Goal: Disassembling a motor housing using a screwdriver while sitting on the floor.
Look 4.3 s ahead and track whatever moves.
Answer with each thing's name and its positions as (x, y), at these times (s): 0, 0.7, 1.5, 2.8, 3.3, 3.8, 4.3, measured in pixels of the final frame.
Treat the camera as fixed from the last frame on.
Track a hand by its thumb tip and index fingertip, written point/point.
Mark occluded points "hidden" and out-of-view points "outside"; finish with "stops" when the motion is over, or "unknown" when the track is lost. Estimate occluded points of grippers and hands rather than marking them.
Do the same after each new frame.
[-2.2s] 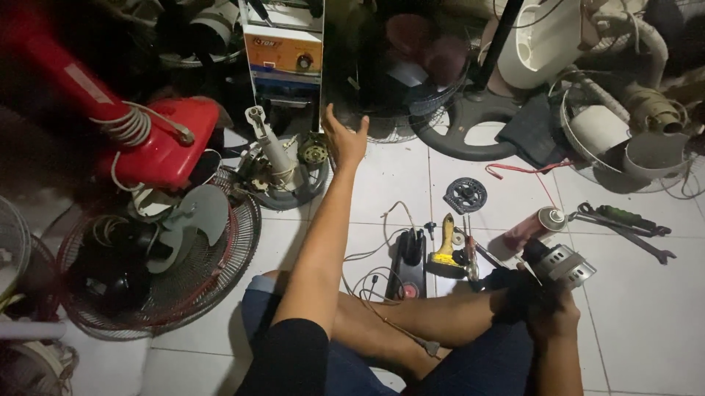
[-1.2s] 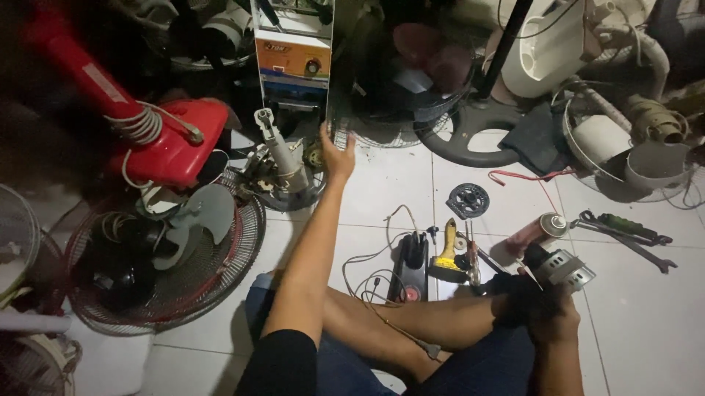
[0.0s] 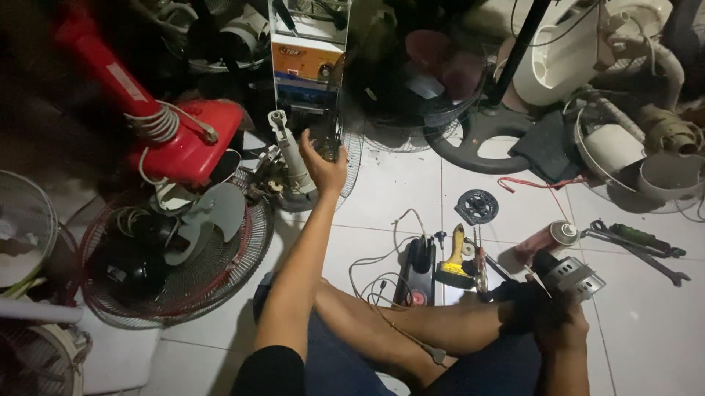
silver fan motor with black bracket: (569, 279) (571, 277) (566, 279) (552, 272) (553, 270) stops
round wire fan grille: (337, 137) (336, 153) stops
black and red fan neck with dial and cord: (418, 274) (416, 271) (393, 251) (395, 226) stops
left hand: (344, 150)/(308, 131) (424, 266)/(397, 241) (414, 257)/(381, 238) (345, 211)/(337, 210) (343, 196)/(341, 175) (340, 194)/(340, 176) (357, 216)/(356, 217)
right hand: (576, 288)/(556, 269) (571, 291)/(558, 270) (534, 300)/(545, 287) (521, 285)/(530, 274) (531, 282)/(534, 269) (535, 277)/(538, 260) (546, 276)/(540, 261)

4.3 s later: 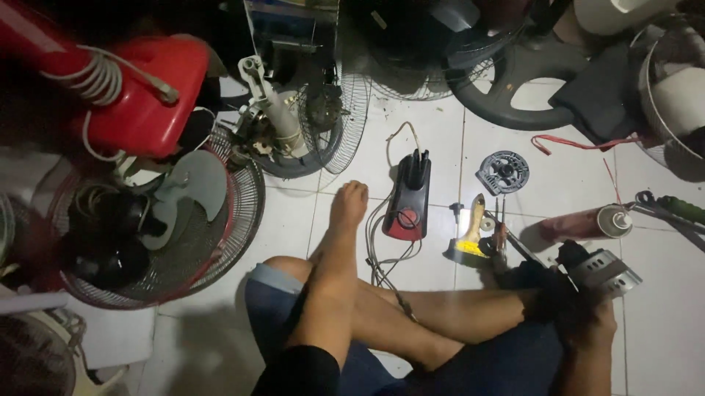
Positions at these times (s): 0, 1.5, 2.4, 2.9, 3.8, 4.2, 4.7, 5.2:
silver fan motor with black bracket: (600, 274) (602, 280) (605, 282) (610, 280) (616, 280) (613, 285) (612, 290) (613, 291)
round wire fan grille: (339, 110) (363, 91) (379, 90) (403, 97) (408, 110) stops
black and red fan neck with dial and cord: (409, 198) (409, 198) (409, 198) (409, 198) (420, 197) (433, 204) (421, 197) (410, 187)
left hand: (365, 191)/(365, 191) (363, 151)/(342, 124) (394, 152)/(362, 117) (423, 156)/(395, 113) (437, 216)/(404, 183) (421, 240)/(419, 195) (406, 228)/(410, 187) (393, 212)/(397, 178)
right hand: (595, 287)/(588, 265) (607, 299)/(586, 278) (580, 292)/(578, 278) (618, 301)/(589, 273) (621, 301)/(595, 271) (618, 305)/(596, 276) stops

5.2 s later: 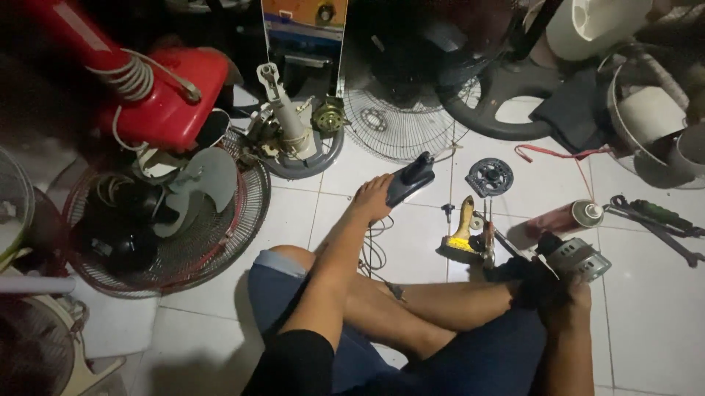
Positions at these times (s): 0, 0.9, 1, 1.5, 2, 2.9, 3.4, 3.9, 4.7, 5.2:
silver fan motor with black bracket: (575, 260) (576, 255) (576, 252) (581, 259) (473, 251) (398, 241) (405, 241) (414, 243) (391, 235) (396, 236)
black and red fan neck with dial and cord: (401, 185) (384, 185) stops
left hand: (384, 204)/(389, 174) (376, 268)/(391, 262) (372, 274)/(377, 272) (354, 248)/(348, 241) (402, 258)/(401, 232) (373, 215)/(381, 225) (388, 227)/(381, 226) (413, 244)/(388, 239) (385, 225)/(379, 220) (396, 241)/(378, 226)
right hand: (578, 272)/(563, 253) (584, 268)/(561, 249) (583, 269)/(563, 246) (584, 274)/(568, 252) (491, 274)/(474, 259) (416, 257)/(408, 245) (407, 276)/(418, 260) (417, 276)/(422, 275) (433, 265)/(413, 252) (407, 264)/(414, 251)

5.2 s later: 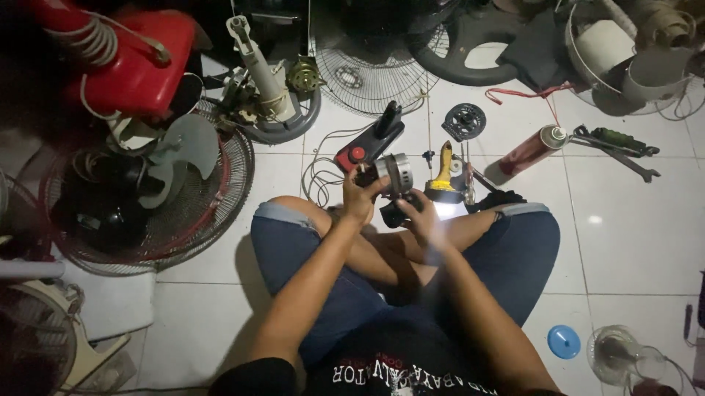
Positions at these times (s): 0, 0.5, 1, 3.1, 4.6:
silver fan motor with black bracket: (390, 176) (391, 177) (393, 167) (354, 175) (363, 185)
red-handled screwdriver: (468, 177) (468, 177) (468, 177) (442, 239) (432, 226)
left hand: (391, 176)/(373, 167) (395, 178)/(374, 171) (359, 183)/(371, 178) (364, 203)/(380, 177) (354, 198)/(365, 180)
right hand: (401, 201)/(406, 193) (391, 204)/(405, 196) (404, 194)/(399, 183) (475, 254)/(476, 238) (450, 234)/(452, 231)

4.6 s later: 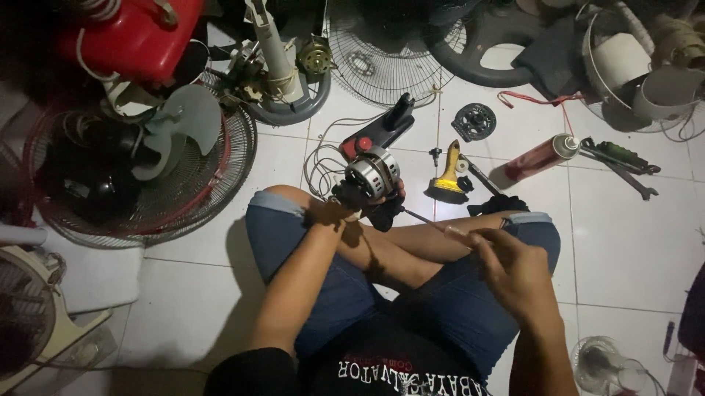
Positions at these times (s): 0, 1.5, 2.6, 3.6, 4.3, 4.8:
right hand: (470, 241)/(470, 237) (475, 248)/(472, 218) (464, 239)/(458, 239) (469, 231)/(464, 222) (476, 220)/(486, 189) (465, 223)/(469, 224)

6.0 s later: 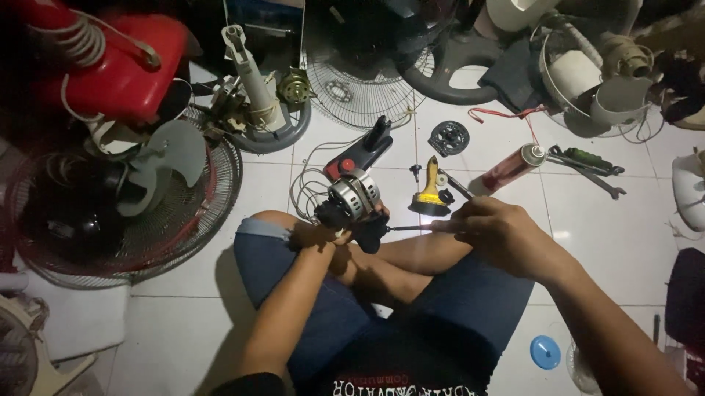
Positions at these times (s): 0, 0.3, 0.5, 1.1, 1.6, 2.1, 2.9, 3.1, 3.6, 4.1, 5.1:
silver fan motor with black bracket: (352, 198) (349, 196) (353, 196) (355, 193) (359, 193) (349, 192) (349, 187) (348, 186) (361, 197) (367, 198) (353, 185)
red-handled screwdriver: (438, 227) (440, 226) (439, 224) (439, 224) (442, 224) (439, 223) (444, 221) (459, 214) (431, 199) (445, 198) (416, 163)
left hand: (365, 202)/(372, 183) (365, 202)/(370, 184) (365, 201)/(369, 183) (364, 203)/(368, 185) (363, 203)/(367, 186) (367, 206)/(371, 189) (367, 210)/(370, 194) (364, 212)/(367, 195) (355, 220)/(360, 203) (352, 229)/(355, 212) (334, 217)/(336, 202)
right hand: (457, 232)/(443, 226) (461, 225)/(447, 191) (455, 231)/(437, 199) (464, 217)/(451, 195) (458, 221)/(449, 197) (459, 221)/(455, 203) (470, 231)/(464, 210) (480, 231)/(475, 207) (397, 221)/(413, 225) (407, 229)/(425, 223) (414, 177)/(419, 171)

